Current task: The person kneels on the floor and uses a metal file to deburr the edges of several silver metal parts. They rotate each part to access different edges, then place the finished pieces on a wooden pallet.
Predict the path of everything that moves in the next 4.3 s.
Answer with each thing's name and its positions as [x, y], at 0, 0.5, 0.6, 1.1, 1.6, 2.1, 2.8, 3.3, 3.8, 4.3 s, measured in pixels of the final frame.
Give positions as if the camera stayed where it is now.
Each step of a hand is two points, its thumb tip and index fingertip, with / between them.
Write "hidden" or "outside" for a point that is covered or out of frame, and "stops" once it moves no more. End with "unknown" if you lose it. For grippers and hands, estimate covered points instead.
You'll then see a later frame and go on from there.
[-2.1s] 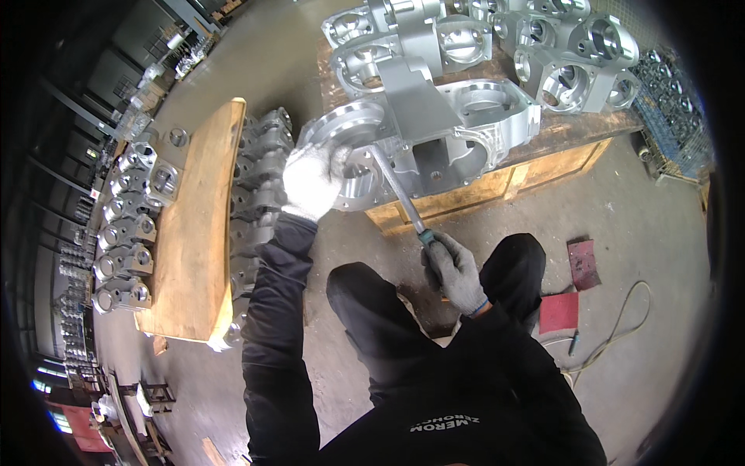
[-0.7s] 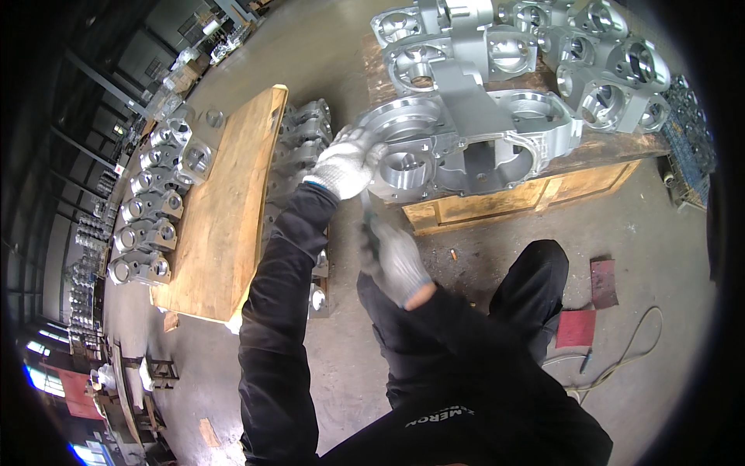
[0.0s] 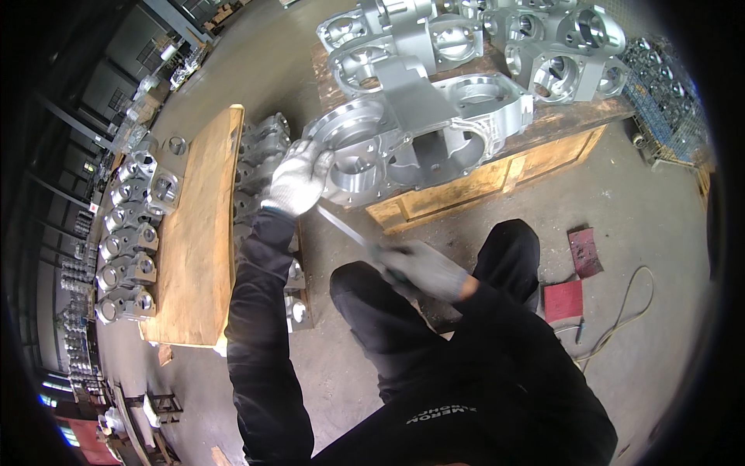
large silver metal casting: [421, 130] [418, 128] [420, 124] [377, 119] [374, 145] [409, 137] [426, 132] [416, 137] [417, 143] [419, 136]
long metal file with green handle: [363, 242] [553, 283] [548, 284] [528, 303] [528, 303] [528, 303] hidden hidden hidden hidden
small blue-handled deburring tool: [579, 332] [579, 332] [579, 332] [579, 332] [576, 334] [571, 326] [501, 104] [403, 96] [403, 102] [423, 146]
left hand: [328, 156]/[325, 150] [362, 172]/[334, 132] [346, 170]/[317, 134] [309, 166]/[290, 133] [319, 182]/[296, 148] [316, 183]/[296, 144] [384, 181]/[359, 154] [389, 179]/[369, 170] [394, 180]/[372, 162] [393, 175]/[371, 164]
right hand: [378, 249]/[390, 275] [556, 275]/[550, 279] [542, 298]/[541, 300] [530, 324]/[541, 324] [568, 330]/[574, 339] [558, 323]/[563, 332] [490, 111]/[493, 90] [401, 95]/[409, 90] [411, 108]/[416, 98] [430, 151]/[441, 139]

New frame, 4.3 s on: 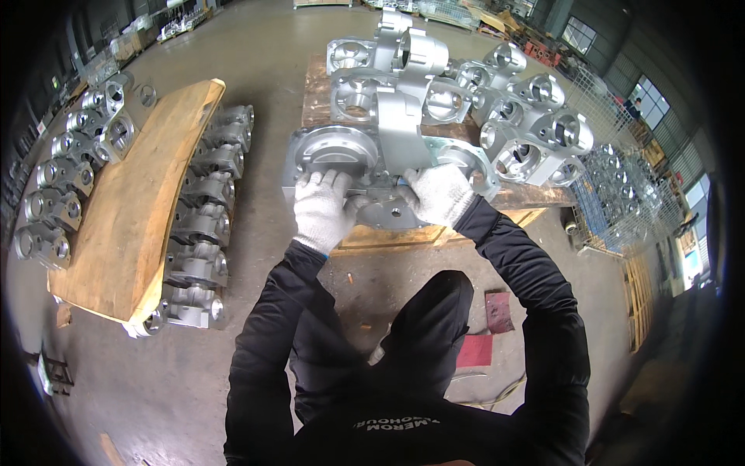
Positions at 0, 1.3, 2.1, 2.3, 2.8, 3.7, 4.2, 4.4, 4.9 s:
small blue-handled deburring tool: [404, 182] [488, 158] [503, 186] [506, 201] [499, 204] [492, 203] [483, 206] [472, 211] [459, 215]
left hand: [363, 199]/[347, 183] [341, 205]/[330, 183] [347, 204]/[335, 181] [348, 199]/[339, 177] [353, 201]/[340, 180] [357, 203]/[346, 181] [363, 204]/[350, 185] stops
right hand: [402, 189]/[414, 181] [484, 160]/[482, 155] [501, 194]/[500, 183] [503, 206]/[506, 199] [496, 202]/[497, 203] [491, 200]/[499, 204] [484, 207]/[492, 203] [475, 210]/[483, 208] [461, 212]/[471, 210]

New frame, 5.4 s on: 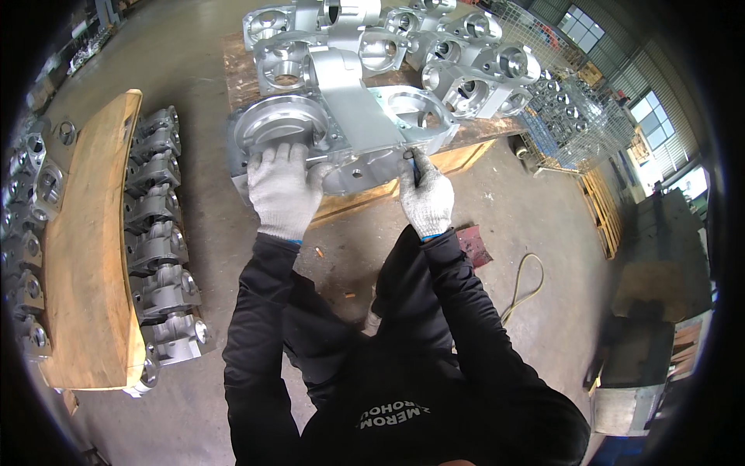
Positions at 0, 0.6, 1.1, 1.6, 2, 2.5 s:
small blue-handled deburring tool: [412, 165] [411, 166] [393, 170] [361, 173] [325, 217] [303, 218]
left hand: [325, 168]/[303, 156] [324, 170]/[303, 159] [330, 170]/[306, 158] [327, 167]/[306, 154] [290, 146]/[279, 142] [254, 146]/[241, 112]
right hand: [407, 163]/[413, 150] [404, 161]/[409, 149] [389, 166]/[396, 160] [347, 165]/[347, 169] [317, 219]/[325, 206] [296, 213]/[307, 212]

